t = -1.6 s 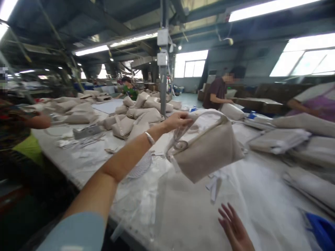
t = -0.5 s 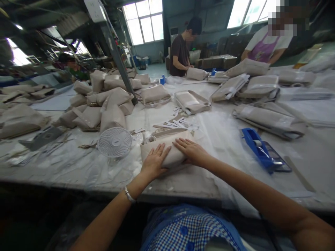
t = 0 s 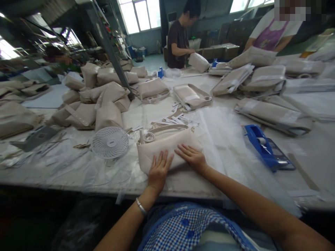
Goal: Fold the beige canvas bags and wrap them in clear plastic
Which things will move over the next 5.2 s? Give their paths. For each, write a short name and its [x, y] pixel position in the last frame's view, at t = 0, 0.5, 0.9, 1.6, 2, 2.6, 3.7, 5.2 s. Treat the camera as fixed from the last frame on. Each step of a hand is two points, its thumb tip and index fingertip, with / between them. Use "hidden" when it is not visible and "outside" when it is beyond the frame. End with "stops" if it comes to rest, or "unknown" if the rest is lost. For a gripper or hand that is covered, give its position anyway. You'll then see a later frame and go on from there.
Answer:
beige canvas bag: [169, 149] [168, 149] [167, 149] [166, 150] [167, 149] [167, 150] [171, 156] [174, 154]
left hand: [163, 166]/[172, 155] [151, 166]/[161, 154] [155, 169]/[166, 160] [167, 171]/[170, 157] [168, 169]/[171, 153] [167, 171]/[175, 158] [180, 173]/[183, 160] [178, 173]/[187, 162]
right hand: [184, 155]/[176, 151] [195, 152]/[185, 146] [194, 155]/[185, 152] [174, 158]/[170, 147] [202, 159]/[196, 155] [199, 162]/[195, 162] [186, 158]/[187, 158] outside

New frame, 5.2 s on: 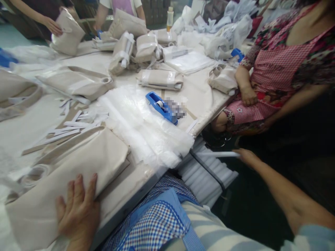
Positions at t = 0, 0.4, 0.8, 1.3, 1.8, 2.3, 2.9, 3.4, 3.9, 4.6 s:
beige canvas bag: [65, 181] [78, 179] [72, 183] [70, 188] [73, 185] [59, 193] [50, 199] [50, 197] [58, 194] [72, 196]
white foam roll: [217, 154] [210, 131] [90, 223] [90, 207] [100, 182] [108, 163] [100, 176] [96, 173] [106, 173] hidden
clear plastic strip: hidden hidden hidden hidden hidden hidden [138, 141] [132, 180] [137, 179] [136, 194]
left hand: [98, 194]/[96, 175] [89, 201]/[95, 176] [86, 202]/[91, 176] [85, 201]/[93, 177] [93, 196]/[97, 177] [87, 198]/[71, 191] [74, 205]/[60, 199] [71, 204]/[57, 196] [76, 205]/[71, 193] [113, 192]/[112, 179]
right hand: [238, 154]/[232, 151] [207, 154]/[200, 148] [129, 181]/[121, 180] [124, 176]/[104, 183] [123, 184]/[119, 180] [99, 207]/[106, 196] [148, 138]/[148, 138] [129, 169]/[126, 165] [117, 153]/[112, 151] [123, 174]/[114, 173]

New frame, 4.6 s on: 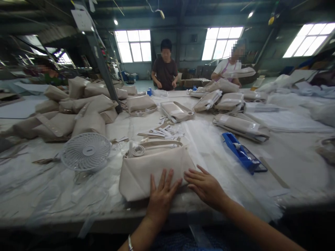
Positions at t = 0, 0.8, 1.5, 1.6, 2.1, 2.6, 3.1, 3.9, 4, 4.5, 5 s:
beige canvas bag: [156, 172] [156, 169] [155, 166] [156, 166] [156, 165] [156, 164] [155, 166] [156, 165] stops
clear plastic strip: [194, 209] [172, 143] [180, 161] [180, 163] [181, 169] [172, 154] [174, 160] [177, 158] [177, 156] [177, 158] [178, 159]
left hand: [174, 191]/[181, 180] [174, 189]/[180, 177] [166, 181]/[177, 171] [166, 181]/[177, 171] [168, 179]/[177, 169] [172, 179]/[178, 169] [169, 180]/[177, 170] [178, 182]/[179, 169] [180, 178]/[179, 170] [176, 176]/[180, 172] [175, 177]/[180, 171]
right hand: [189, 183]/[183, 177] [171, 144]/[171, 143] [185, 170]/[180, 168] [186, 172]/[179, 171] [186, 182]/[181, 182] [167, 151]/[165, 145] [173, 156]/[169, 150] [184, 173]/[177, 166] [185, 174]/[178, 166] [196, 214]/[189, 201] [194, 198]/[188, 196]

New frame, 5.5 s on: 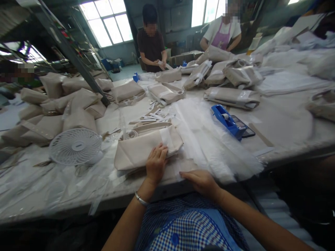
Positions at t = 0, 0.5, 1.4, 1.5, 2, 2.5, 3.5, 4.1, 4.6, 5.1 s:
beige canvas bag: [149, 146] [149, 147] [145, 148] [146, 149] [143, 151] [142, 151] [143, 151] [144, 150] stops
clear plastic strip: [167, 141] [173, 158] [167, 141] [167, 141] [170, 143] [169, 141] stops
piece of clear tape: hidden hidden hidden hidden [239, 121] [240, 122] [196, 149] [166, 136] [167, 140] [167, 143]
left hand: [166, 156]/[169, 150] [169, 156]/[172, 153] [165, 159]/[170, 152] [165, 159]/[170, 151] [163, 160]/[170, 151] [164, 159]/[170, 150] [163, 159]/[170, 151] [164, 160]/[169, 151] [163, 159]/[167, 153] [144, 167]/[144, 154]
right hand: [188, 177]/[179, 174] [189, 180]/[178, 175] [168, 142]/[169, 141] [172, 139]/[171, 137] [238, 118]/[236, 123] [250, 120]/[249, 121] [200, 149]/[198, 150] [168, 142]/[170, 134] [171, 158]/[166, 148] [161, 169]/[160, 173]

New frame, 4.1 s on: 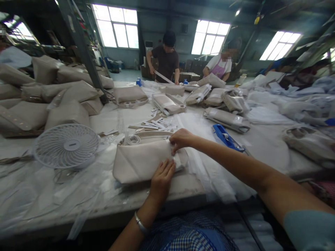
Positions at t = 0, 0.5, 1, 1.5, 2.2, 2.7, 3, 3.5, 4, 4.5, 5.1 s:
beige canvas bag: [149, 159] [149, 158] [153, 158] [154, 144] [164, 141] [164, 140] [162, 138] [162, 140] [162, 142] [160, 157] [161, 157]
clear plastic strip: [172, 152] [173, 152] [175, 153] [169, 130] [182, 126] [181, 127] [179, 126] [179, 128] [179, 131] [184, 150] [183, 150]
clear plastic strip: hidden hidden hidden hidden [198, 197] [173, 192] [173, 195] [166, 195] [156, 163] [150, 140] [139, 138]
piece of clear tape: [171, 146] [174, 152] [176, 155] hidden hidden hidden hidden hidden hidden hidden hidden
left hand: [169, 172]/[176, 164] [168, 171]/[173, 165] [149, 179]/[152, 164] [143, 169]/[142, 158] [149, 164]/[151, 153] [150, 163]/[152, 153] [148, 162]/[150, 151] [149, 163]/[151, 151] [149, 167]/[151, 156] [151, 178]/[158, 170] [152, 180]/[159, 171]
right hand: [173, 153]/[175, 145] [177, 171]/[173, 160] [169, 183]/[165, 187] [168, 169]/[163, 160] [185, 176]/[187, 180] [154, 177]/[152, 161] [155, 174]/[154, 159] [148, 170]/[144, 160] unknown

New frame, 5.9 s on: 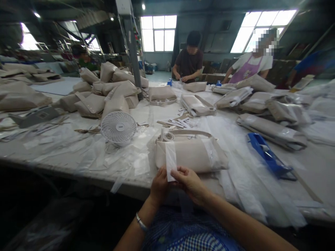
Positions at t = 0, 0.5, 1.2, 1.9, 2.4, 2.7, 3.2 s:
clear plastic strip: [171, 160] [172, 161] [172, 161] [176, 170] [174, 164] stops
left hand: [174, 175]/[175, 168] [167, 176]/[170, 171] [166, 174]/[174, 167] [168, 173]/[178, 165] stops
right hand: [171, 171]/[171, 172] [172, 176]/[174, 175] [185, 200]/[181, 189] [181, 207]/[171, 206] [183, 184]/[175, 177] [183, 180]/[179, 180] [184, 185]/[182, 180]

